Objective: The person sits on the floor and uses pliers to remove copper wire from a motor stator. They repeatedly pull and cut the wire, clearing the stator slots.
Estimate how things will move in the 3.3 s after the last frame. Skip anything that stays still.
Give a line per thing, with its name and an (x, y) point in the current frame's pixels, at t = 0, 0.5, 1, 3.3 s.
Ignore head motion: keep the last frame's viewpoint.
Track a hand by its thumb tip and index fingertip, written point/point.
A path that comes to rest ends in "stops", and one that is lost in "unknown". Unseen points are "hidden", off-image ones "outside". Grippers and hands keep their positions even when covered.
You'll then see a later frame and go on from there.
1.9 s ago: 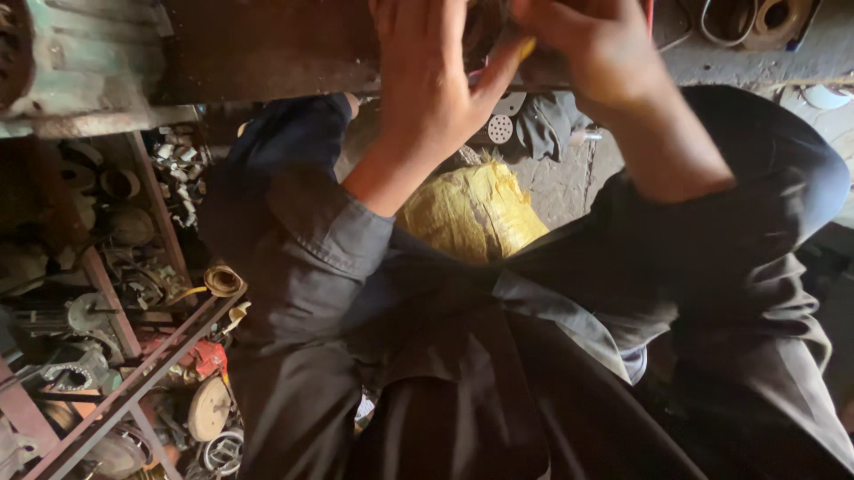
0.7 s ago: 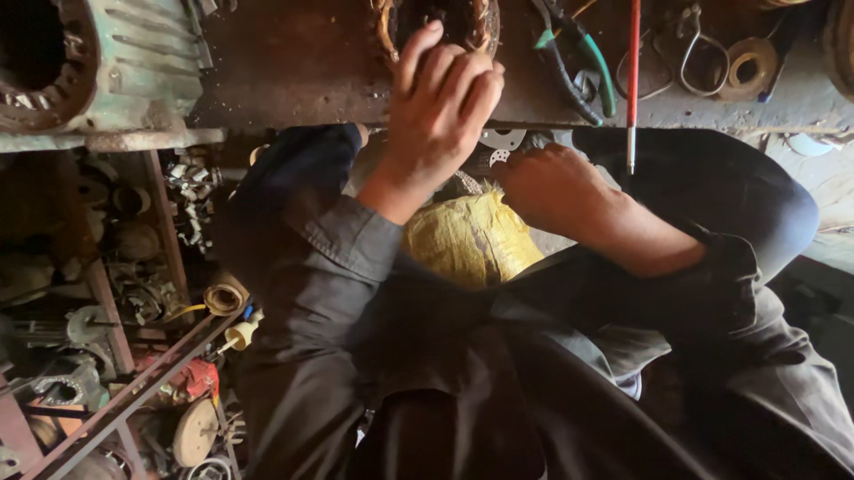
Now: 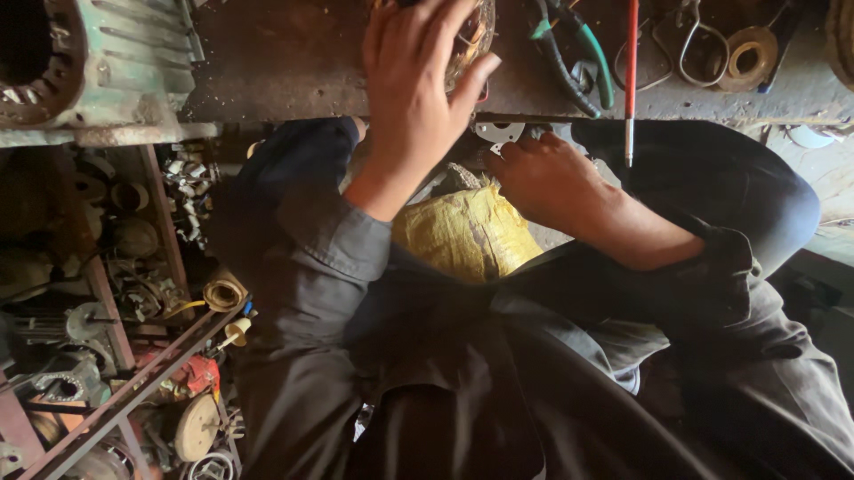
round motor stator with copper windings: (440, 27) (444, 42) (454, 47) (445, 41)
left hand: (486, 61)/(463, 31) (496, 38)/(481, 51) (502, 41)/(490, 35) (498, 43)/outside
right hand: (509, 186)/(494, 162) (505, 162)/(504, 143) (519, 69)/(529, 27) (675, 100)/(667, 96)

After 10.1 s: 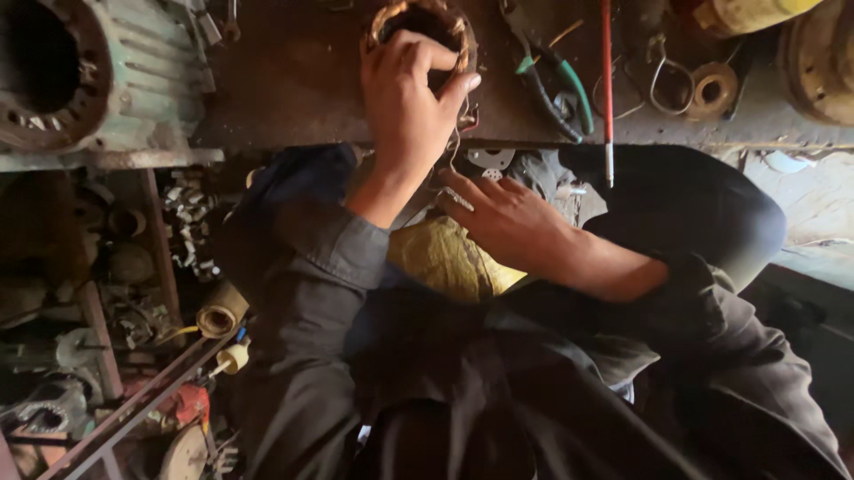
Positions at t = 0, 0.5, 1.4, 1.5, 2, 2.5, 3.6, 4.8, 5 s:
round motor stator with copper windings: (419, 48) (290, 114) (395, 89) (417, 79) (442, 71) (448, 46) (344, 10) outside (359, 8)
thin kinked strand of winding wire: (454, 149) (434, 139) (400, 122) (400, 122) (400, 122) (400, 122) (400, 122) (432, 0) outside
left hand: (474, 75)/(450, 64) (308, 106)/(312, 109) (401, 82)/(392, 69) (420, 79)/(411, 64) (436, 64)/(424, 53) (424, 276)/(476, 254) (387, 27)/(375, 28) (390, 8)/outside (392, 13)/outside
right hand: (474, 234)/(441, 196) (390, 241)/(370, 223) (429, 96)/(425, 79) (447, 87)/(441, 58) (462, 88)/(464, 55) (480, 77)/(464, 20) (428, 0)/outside unknown

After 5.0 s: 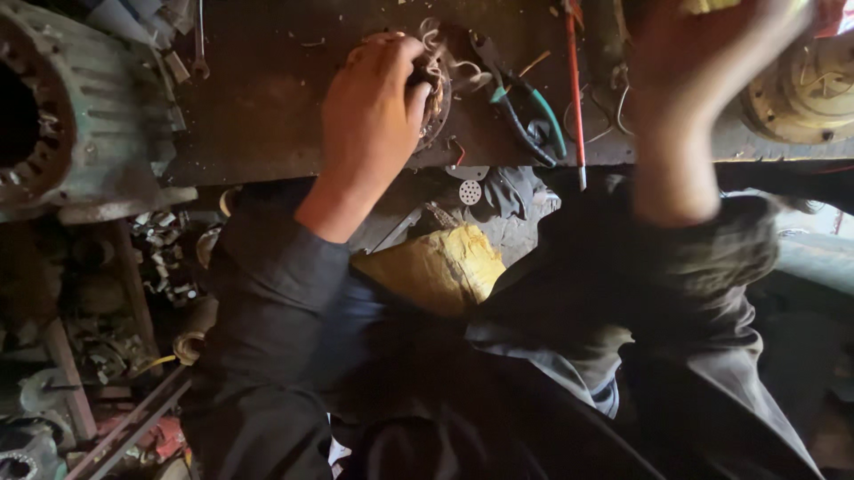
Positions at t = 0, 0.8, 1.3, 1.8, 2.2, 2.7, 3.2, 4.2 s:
round motor stator with copper windings: (400, 88) (417, 85) (410, 79) (412, 83) (403, 86) (412, 91) (442, 96) (453, 83)
green-handled pliers: (518, 104) (518, 104) (518, 104) (518, 104) (518, 104) hidden hidden (490, 43)
thin kinked strand of winding wire: (454, 64) (454, 64) (454, 64) (454, 64) (454, 64) (454, 64) (491, 86) hidden
left hand: (425, 85)/(421, 46) (434, 76)/(423, 55) (458, 83)/(443, 84) (444, 63)/(421, 71) (442, 69)/(425, 72) (440, 86)/(422, 80) (510, 200)/(513, 180) (459, 47)/(455, 46)

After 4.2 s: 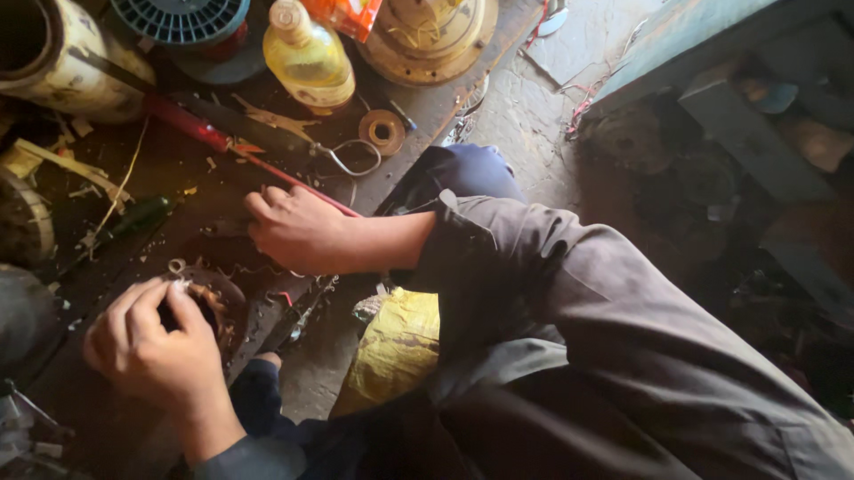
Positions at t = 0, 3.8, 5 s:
round motor stator with copper windings: (194, 313) (150, 348) hidden
green-handled pliers: (237, 229) (257, 205) (242, 234)
left hand: (174, 292)/(170, 296) (195, 314)/(185, 315) unknown
right hand: (273, 246)/(272, 233) (273, 193)/(267, 196) (268, 227)/(250, 225)

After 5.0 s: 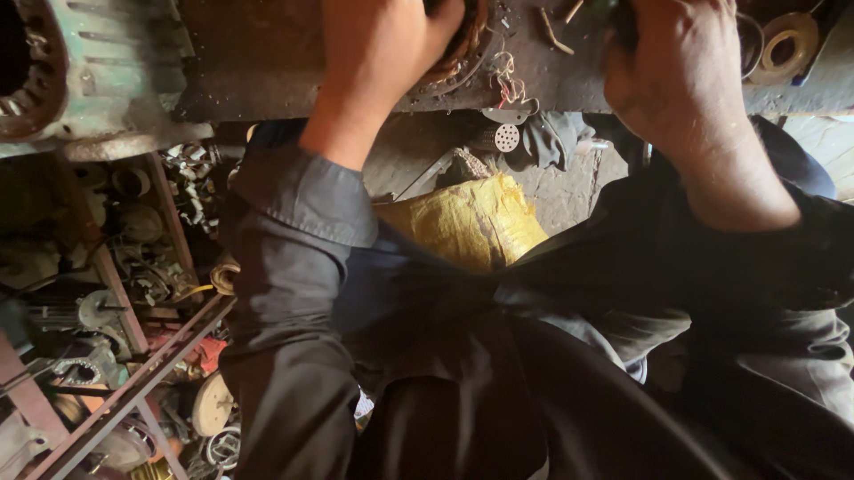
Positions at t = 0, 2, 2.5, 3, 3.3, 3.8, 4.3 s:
round motor stator with copper windings: hidden hidden hidden hidden (480, 79) (496, 96) (492, 102)
green-handled pliers: (622, 20) (590, 65) hidden hidden hidden (618, 46) (618, 46)
right hand: (634, 42)/(627, 17) (517, 47)/(524, 35) unknown

